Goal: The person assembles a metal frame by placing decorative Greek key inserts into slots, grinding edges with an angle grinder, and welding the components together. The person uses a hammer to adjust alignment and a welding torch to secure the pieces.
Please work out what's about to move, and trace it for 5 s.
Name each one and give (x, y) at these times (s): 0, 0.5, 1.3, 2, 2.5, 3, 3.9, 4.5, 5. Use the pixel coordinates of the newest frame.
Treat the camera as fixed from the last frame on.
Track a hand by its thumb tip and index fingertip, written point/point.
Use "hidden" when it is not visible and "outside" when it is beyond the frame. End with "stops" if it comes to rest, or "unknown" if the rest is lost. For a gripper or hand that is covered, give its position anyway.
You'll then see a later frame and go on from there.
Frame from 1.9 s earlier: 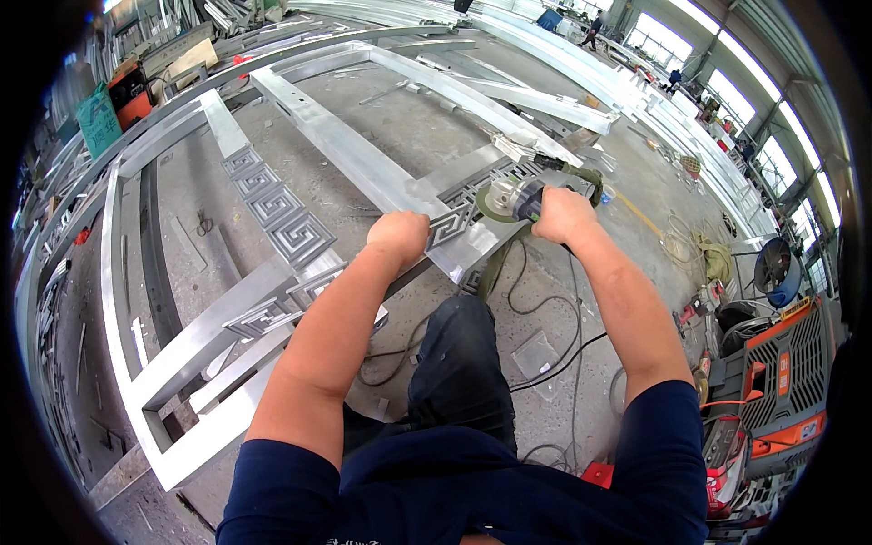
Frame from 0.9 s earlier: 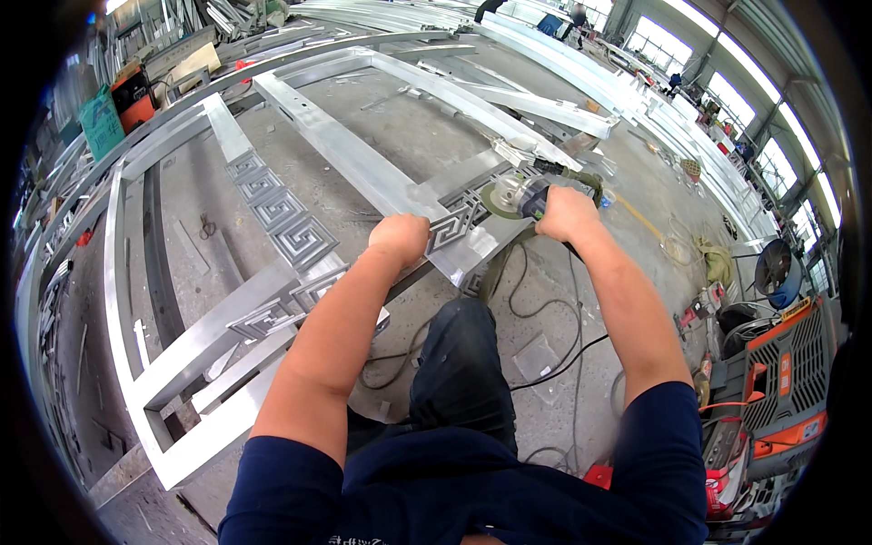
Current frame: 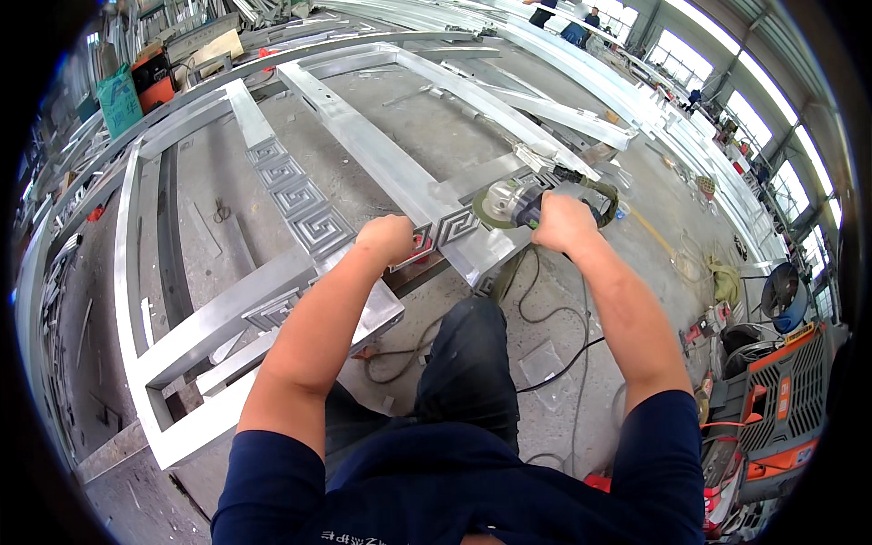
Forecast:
angle grinder with green disc: (527, 207) (511, 213) (548, 203) (576, 219) (584, 221) (564, 220) (520, 218) (557, 212) (511, 217)
left hand: (410, 248)/(399, 244) (411, 248)/(402, 244) (412, 248)/(402, 244) (423, 280)/(400, 202) (408, 283)/(393, 253) (421, 249)/(411, 245) (419, 251)/(406, 250) stops
right hand: (546, 232)/(550, 215) (530, 239)/(533, 217) (560, 231)/(568, 214) (577, 247)/(594, 228) (586, 250)/(602, 231) (567, 247)/(582, 226) (533, 242)/(541, 221) (561, 236)/(572, 219) (523, 242)/(533, 219)

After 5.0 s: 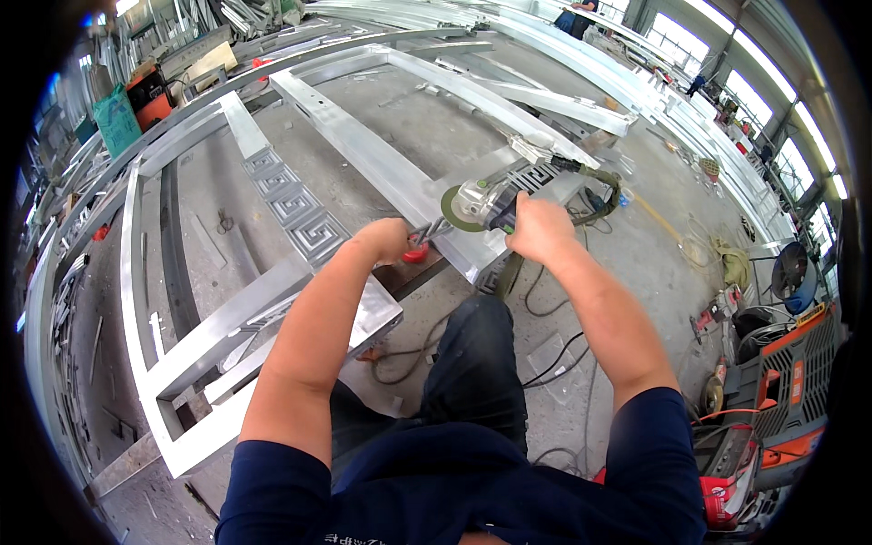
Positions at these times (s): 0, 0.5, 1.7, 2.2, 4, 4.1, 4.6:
angle grinder with green disc: (504, 211) (507, 207) (532, 196) (558, 202) (492, 207) (498, 203) (527, 184)
metal Greek key insert strip: (371, 262) (369, 262) (371, 261) (356, 254) (361, 278) (362, 277) (372, 269)
left hand: (412, 250)/(398, 248) (412, 250)/(398, 248) (409, 252)/(398, 250) (388, 249)/(373, 240) (388, 271)/(375, 267) stops
right hand: (517, 236)/(527, 211) (527, 230)/(531, 210) (546, 220)/(551, 202) (562, 230)/(577, 211) (519, 226)/(518, 207) (523, 224)/(523, 205) (546, 212)/(550, 189)

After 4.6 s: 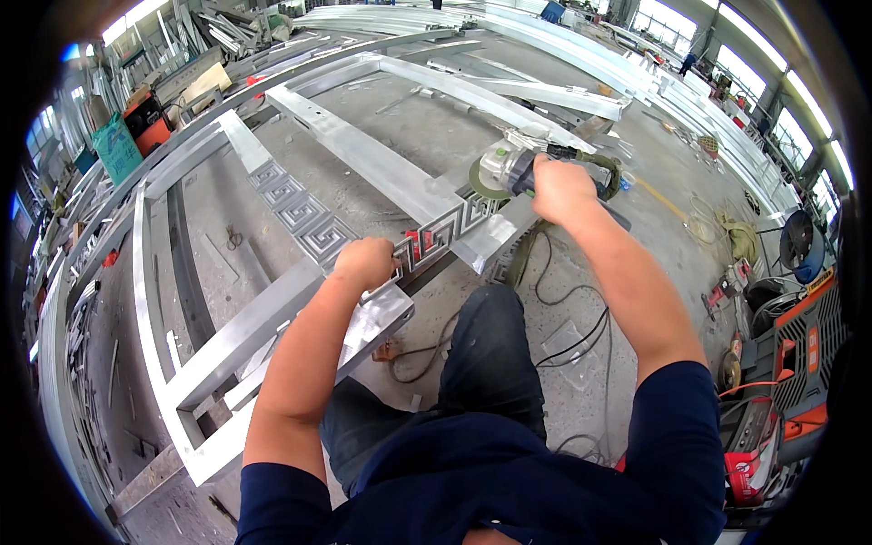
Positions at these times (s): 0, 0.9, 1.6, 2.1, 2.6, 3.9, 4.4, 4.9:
angle grinder with green disc: (523, 172) (589, 256) (582, 246) (520, 203) (473, 213) (516, 177) (511, 189) (532, 173)
metal Greek key insert strip: (381, 266) (386, 250) (394, 264) (390, 278) (393, 281) (393, 274) stops
left hand: (396, 266)/(382, 263) (396, 273)/(364, 233) (408, 262)/(401, 258) (404, 275)/(391, 274) (407, 274)/(395, 276) (402, 275)/(390, 275) stops
right hand: (545, 196)/(547, 174) (575, 249)/(577, 251) (564, 241)/(571, 235) (536, 229)/(543, 202) (499, 234)/(497, 205) (541, 195)/(539, 178) (535, 211)/(534, 190) (554, 193)/(554, 177)

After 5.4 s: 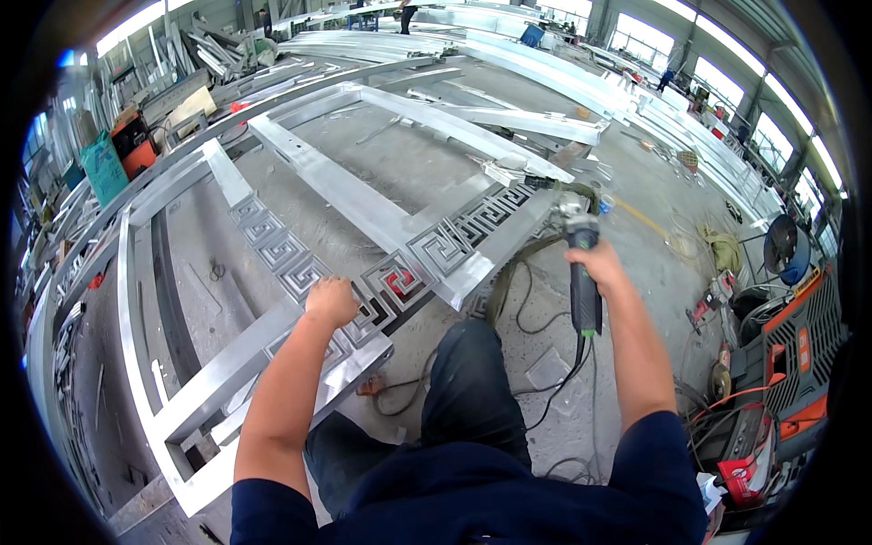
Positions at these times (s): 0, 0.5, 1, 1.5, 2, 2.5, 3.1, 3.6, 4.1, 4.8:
angle grinder with green disc: (583, 262) (566, 342) (578, 365) (597, 391) (563, 434) (560, 420) (560, 417) (560, 417) hidden hidden
metal Greek key insert strip: (375, 297) (374, 305) (374, 305) (374, 305) (374, 305) (374, 305) (374, 305) (375, 302) (340, 327) (272, 422)
left hand: (357, 302)/(345, 288) (537, 393)/(538, 358) (540, 415)/(551, 378) (459, 391)/(456, 349) (329, 397)/(318, 354) (328, 396)/(314, 355) (346, 398)/(329, 354) (358, 342)/(306, 313) (294, 355)/(283, 341) (246, 474)/(226, 460)
right hand: (567, 255)/(576, 252) (580, 313)/(572, 322) (583, 344)/(572, 350) (582, 398)/(581, 401) (538, 454)/(542, 462) (531, 463)/(546, 464) (508, 442)/(511, 449) (516, 380)/(518, 372) (490, 385)/(493, 375) (401, 357)/(400, 347)

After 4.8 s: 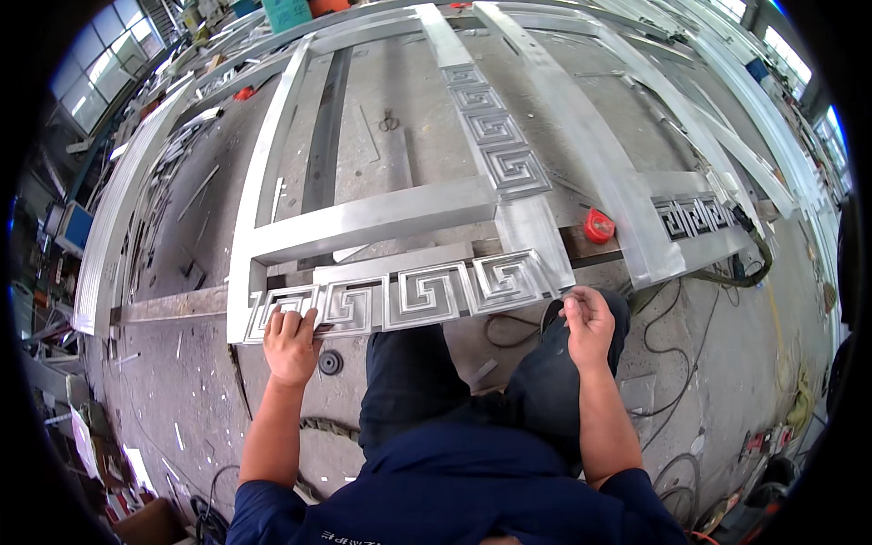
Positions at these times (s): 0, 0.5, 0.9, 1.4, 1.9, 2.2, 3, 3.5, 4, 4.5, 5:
metal Greek key insert strip: (398, 296) (401, 300) (399, 307) (401, 317) (402, 316) (401, 316) (403, 316) (387, 297) (393, 298) (402, 298) (404, 301)
left hand: (325, 332)/(313, 309) (445, 358)/(434, 303) (439, 342)/(441, 306) (435, 344)/(446, 304) (436, 346)/(445, 307) (437, 345)/(445, 307) (387, 352)/(383, 309) (364, 305)/(357, 300) (385, 308)/(382, 293) (402, 306)/(391, 304) (403, 308)/(392, 306)
right hand: (569, 301)/(571, 290) (564, 304)/(569, 292) (553, 314)/(555, 321) (515, 322)/(491, 311) (502, 333)/(489, 310) (500, 335)/(489, 309) (505, 332)/(494, 311) (488, 338)/(481, 316) (451, 333)/(458, 287) (442, 325)/(450, 288) (451, 311)/(452, 293)

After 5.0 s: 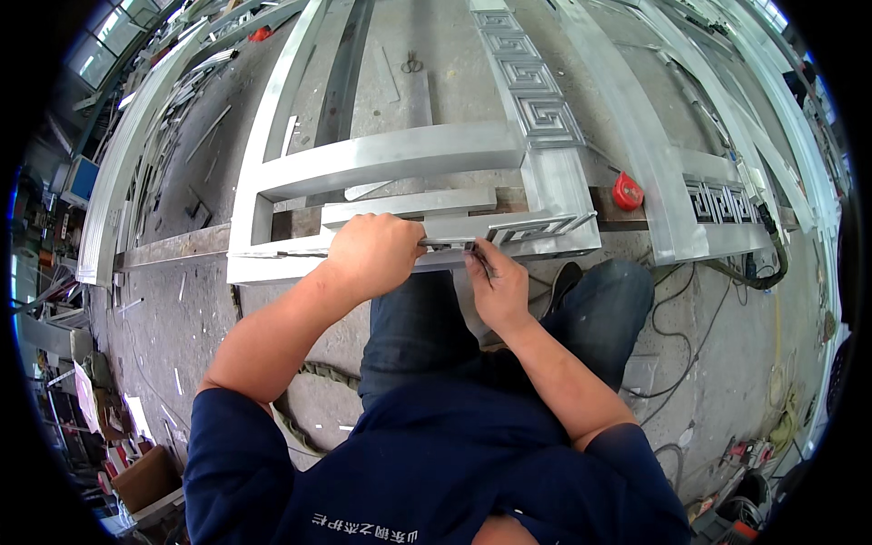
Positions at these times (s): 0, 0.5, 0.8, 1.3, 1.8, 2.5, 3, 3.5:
metal Greek key insert strip: (420, 244) (419, 252) (414, 276) (376, 192) (392, 196) (385, 195) (380, 198) (372, 204)
left hand: (417, 252)/(406, 248) (412, 263)/(405, 253) (395, 297)/(408, 270) (361, 211)/(373, 186) (379, 213)/(390, 188) (379, 219)/(388, 190) (384, 239)/(390, 198) (405, 236)/(421, 187)
right hand: (468, 259)/(471, 240) (468, 297)/(476, 258) (515, 309)/(511, 300) (497, 315)/(499, 304) (495, 322)/(498, 311) (498, 219)/(504, 149) (489, 239)/(458, 156) (479, 250)/(453, 170)

